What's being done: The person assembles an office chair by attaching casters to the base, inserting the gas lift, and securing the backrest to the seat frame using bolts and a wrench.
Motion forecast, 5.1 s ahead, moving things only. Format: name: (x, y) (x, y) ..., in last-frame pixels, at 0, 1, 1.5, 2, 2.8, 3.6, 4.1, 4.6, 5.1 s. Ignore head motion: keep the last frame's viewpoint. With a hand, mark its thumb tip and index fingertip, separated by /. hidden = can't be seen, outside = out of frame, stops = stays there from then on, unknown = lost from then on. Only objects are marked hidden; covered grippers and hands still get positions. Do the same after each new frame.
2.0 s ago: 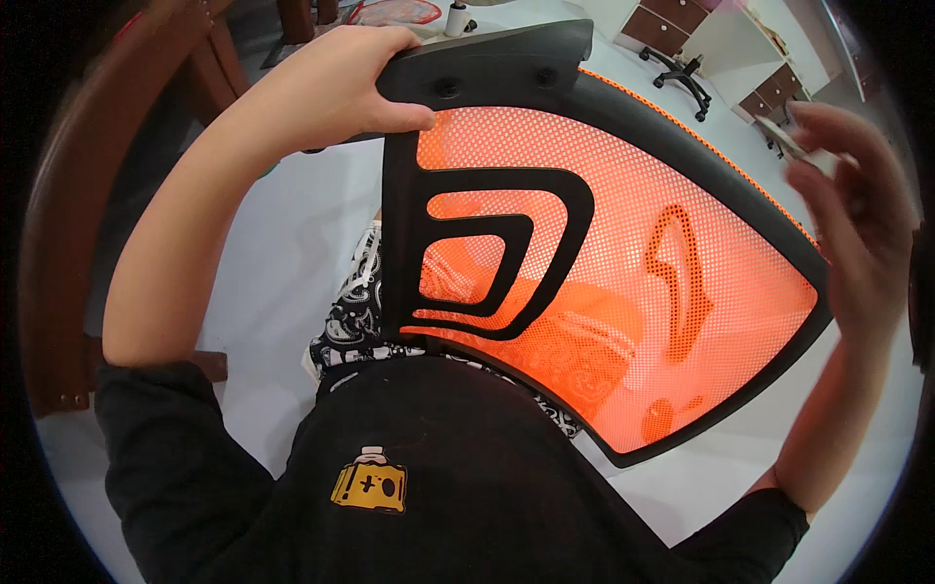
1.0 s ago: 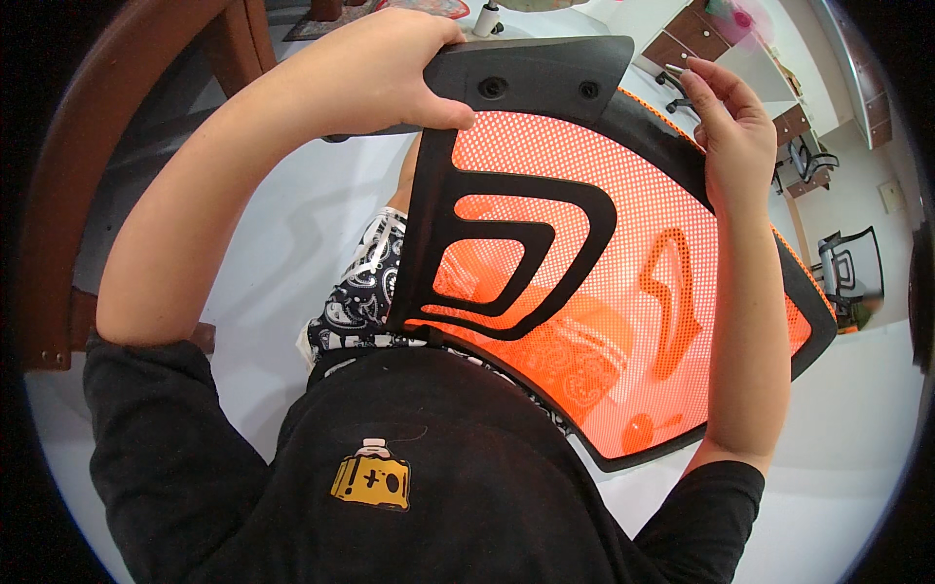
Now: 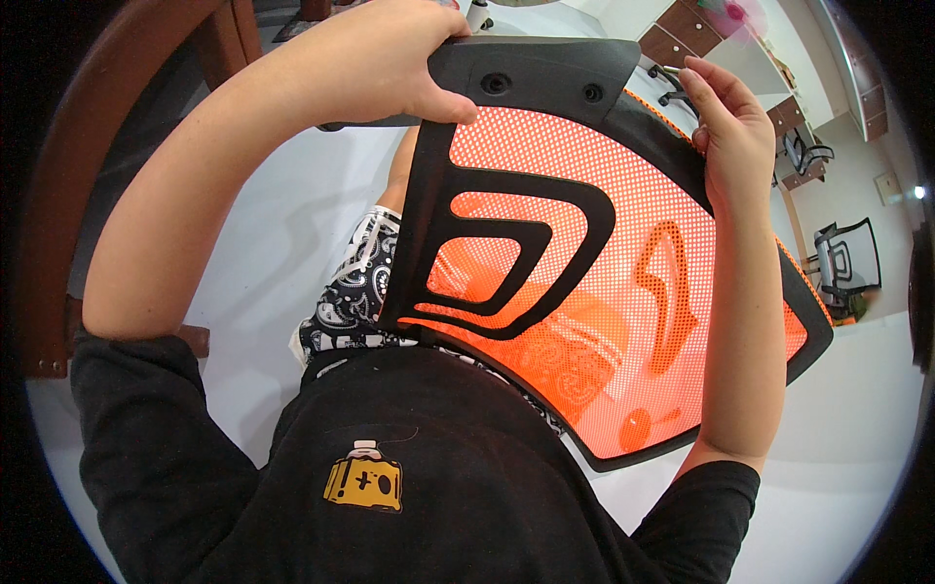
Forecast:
orange mesh chair backrest: (606, 274) (603, 274) (604, 274) (605, 271) (600, 273) (590, 274) (589, 276) (613, 276) (554, 253)
black plastic armrest: (538, 74) (533, 72) (531, 71) (533, 70) (513, 61) (489, 52) (489, 53) (529, 68) (403, 7)
silver bolt: (668, 70) (621, 82) (590, 92) (588, 91) hidden hidden hidden (584, 86) (420, 9)
silver bolt: hidden hidden hidden hidden (545, 78) (515, 79) (498, 80) (478, 78) (338, 30)
left hand: (448, 106)/(452, 43) (473, 105)/(445, 70) (474, 108)/(449, 70) (474, 104)/(447, 64) (484, 107)/(450, 60) (474, 104)/(434, 75) (474, 104)/(436, 75) (450, 102)/(451, 37) (332, 41)/outside
right hand: (687, 71)/(683, 62) (598, 98)/(592, 85) (596, 94)/(602, 86) (627, 78)/(634, 56) (546, 88)/(543, 64) (529, 101)/(510, 87) (501, 92)/(526, 85) (876, 260)/(876, 239) (621, 365)/(620, 357)

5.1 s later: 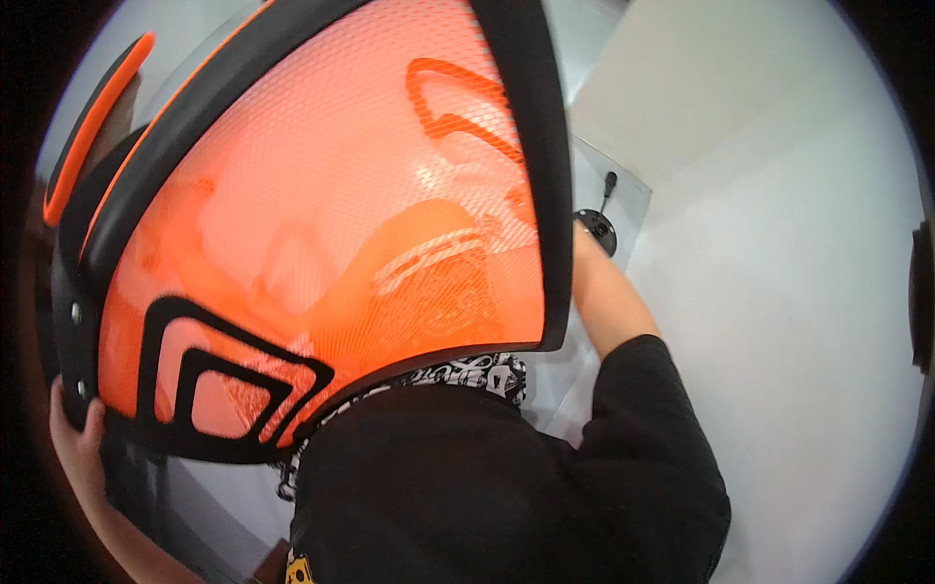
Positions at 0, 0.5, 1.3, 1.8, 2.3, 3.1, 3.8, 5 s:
orange mesh chair backrest: (329, 234) (252, 256) (248, 260) (283, 245) (274, 273) (247, 318) stops
black plastic armrest: (73, 328) (46, 320) (50, 316) (66, 322) (97, 291) (98, 284) (100, 279) (100, 276)
silver bolt: (76, 312) (55, 316) (59, 309) (70, 308) (110, 259) (98, 273) (99, 268) (99, 264)
silver bolt: (82, 388) (65, 385) (67, 378) (76, 376) (100, 343) (108, 314) (109, 309) (108, 305)
metal hex wrench: hidden (477, 235) (470, 229) (518, 172) (427, 169) (100, 239) (103, 255) (111, 258)
left hand: (87, 399)/(62, 373) (74, 386)/(50, 367) (83, 384)/(52, 361) (85, 387)/(61, 360) (110, 372)/(83, 347) (120, 352)/(94, 340) (121, 350)/(91, 331) (122, 350)/(90, 330)
right hand: (512, 207)/(504, 201) (490, 240)/(483, 232) (474, 242)/(473, 237) (541, 168)/(531, 169) unknown

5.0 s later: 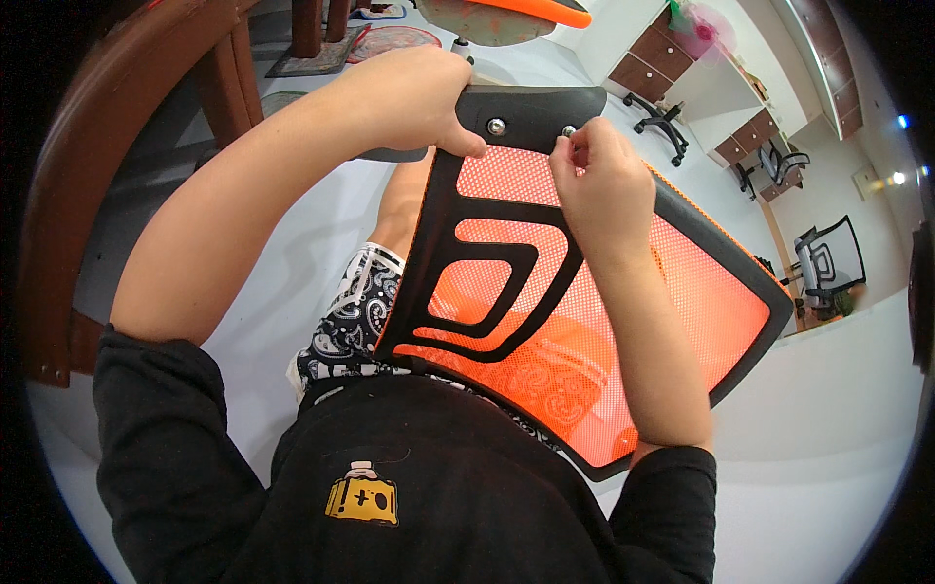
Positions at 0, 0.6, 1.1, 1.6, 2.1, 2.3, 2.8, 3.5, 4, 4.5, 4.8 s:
metal hex wrench: (573, 145) (556, 156) (533, 138) (535, 110) (575, 105) (590, 119) (578, 154) (532, 140) (610, 122) (584, 154) (550, 157)
right hand: (562, 140)/(576, 141) (542, 174)/(563, 139) (535, 140)/(558, 134) (540, 111)/(556, 112) (571, 113)/(576, 93) (586, 128)/(602, 104) (570, 169)/(596, 173) (530, 150)/(554, 136) (575, 100)/(592, 92) (577, 170)/(605, 184) (546, 169)/(570, 158)

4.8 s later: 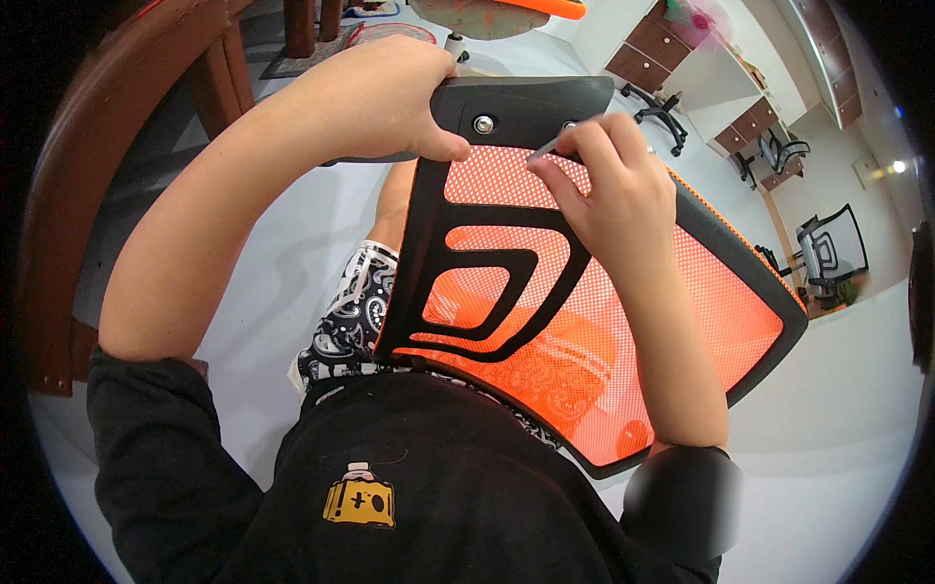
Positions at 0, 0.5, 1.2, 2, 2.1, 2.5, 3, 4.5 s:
orange mesh chair backrest: (589, 302) (589, 303) (586, 302) (591, 302) (589, 302) (589, 302) (590, 301) (603, 324)
black plastic armrest: (522, 109) (510, 109) (517, 111) (519, 111) (521, 113) (517, 112) (509, 107) (558, 131)
silver bolt: (568, 127) (567, 128) (565, 129) (570, 130) (570, 131) (565, 129) hidden (603, 152)
silver bolt: (482, 124) (488, 125) (476, 125) (486, 128) (482, 127) (476, 128) (479, 126) (518, 138)
metal hex wrench: (544, 149) (536, 101) (578, 155) (602, 119) (605, 115) (582, 151) (529, 135) (612, 142)
left hand: (439, 144)/(434, 85) (438, 145)/(437, 86) (436, 145)/(429, 87) (439, 153)/(430, 90) (437, 150)/(428, 88) (431, 152)/(423, 92) (433, 151)/(426, 90) (471, 155)/(473, 97)
right hand: (540, 161)/(564, 149) (536, 109)/(547, 104) (580, 184)/(598, 174) (558, 74)/(568, 74) (578, 79)/(589, 76) (587, 182)/(603, 169) (504, 152)/(541, 124) (616, 116)/(605, 99)

